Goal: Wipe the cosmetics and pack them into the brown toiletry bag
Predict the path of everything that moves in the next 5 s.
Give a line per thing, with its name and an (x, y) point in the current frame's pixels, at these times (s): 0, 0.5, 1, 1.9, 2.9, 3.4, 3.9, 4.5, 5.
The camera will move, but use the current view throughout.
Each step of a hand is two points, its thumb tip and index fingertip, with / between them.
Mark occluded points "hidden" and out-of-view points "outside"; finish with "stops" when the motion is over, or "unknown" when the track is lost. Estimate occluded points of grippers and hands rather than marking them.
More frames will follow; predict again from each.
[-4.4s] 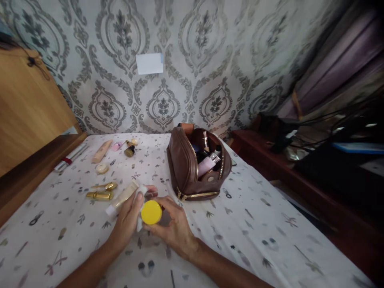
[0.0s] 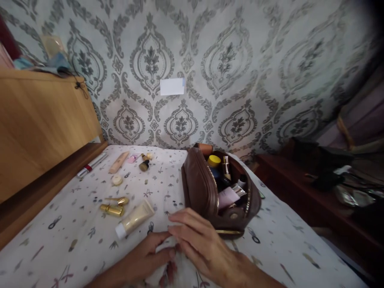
white wipe: hidden (143, 199) hidden hidden (149, 222) (152, 230) (155, 239) (156, 242) (153, 246)
small cream-colored jar: (149, 156) (149, 156) (149, 156) hidden (150, 218) (145, 219) (157, 215) (164, 220) (162, 221)
left hand: (179, 250)/(182, 253) (151, 193)/(153, 187) (144, 169)/(144, 165) (154, 156)/(153, 152) (153, 222)/(160, 208) unknown
right hand: (180, 235)/(168, 233) (166, 222)/(158, 233) (165, 226)/(158, 240) (167, 227)/(158, 241) (176, 225)/(163, 219) (176, 240)/(165, 222) (163, 237)/(163, 215) (160, 239)/(162, 222) (162, 239)/(160, 222)

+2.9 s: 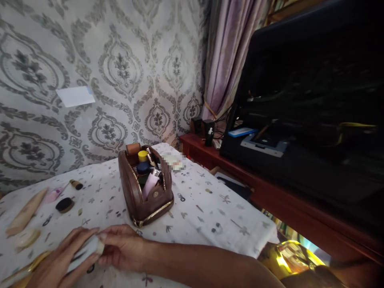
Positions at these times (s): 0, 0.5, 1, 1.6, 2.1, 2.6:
white wipe: (83, 254) (85, 260) (87, 267) (89, 270) (82, 278) (84, 280)
small cream-colored jar: (99, 246) (88, 252) (104, 238) (113, 238) (111, 240) (110, 245)
right hand: (100, 237)/(97, 238) (101, 251)/(97, 241) (89, 259)/(92, 235) (92, 263)/(92, 243) (96, 261)/(87, 245) (86, 271)/(82, 250)

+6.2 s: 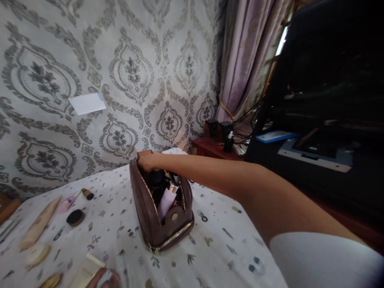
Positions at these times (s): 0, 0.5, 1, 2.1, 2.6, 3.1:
white wipe: hidden hidden (55, 249) (110, 284) outside outside
small black-lidded jar: (76, 218) (76, 218) (76, 218) (130, 254) (131, 275) (123, 265)

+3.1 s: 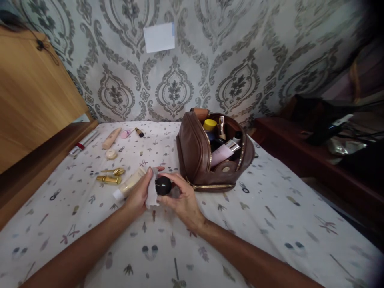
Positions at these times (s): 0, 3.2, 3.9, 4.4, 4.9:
white wipe: (152, 190) hidden (138, 158) (129, 161) (117, 165)
small cream-colored jar: (111, 154) (111, 154) (111, 154) (111, 154) (120, 147)
left hand: (154, 167)/(165, 170) (171, 184)/(170, 184) (144, 140)/(145, 141) (128, 136)/(123, 139) (123, 148)/(126, 145)
right hand: (156, 193)/(158, 175) (175, 169)/(187, 179) (160, 187)/(170, 203) (159, 188)/(170, 203) (157, 183)/(157, 189)

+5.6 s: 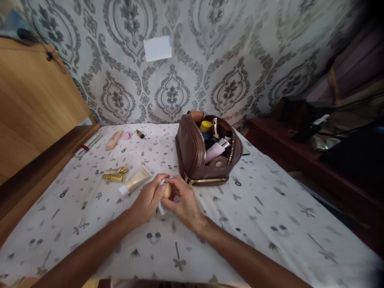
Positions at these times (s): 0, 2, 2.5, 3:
small cream-colored jar: (167, 190) hidden (213, 118) (208, 127)
right hand: (163, 195)/(161, 184) (175, 201)/(169, 186) (215, 122)/(215, 114) (208, 128)/(210, 127)

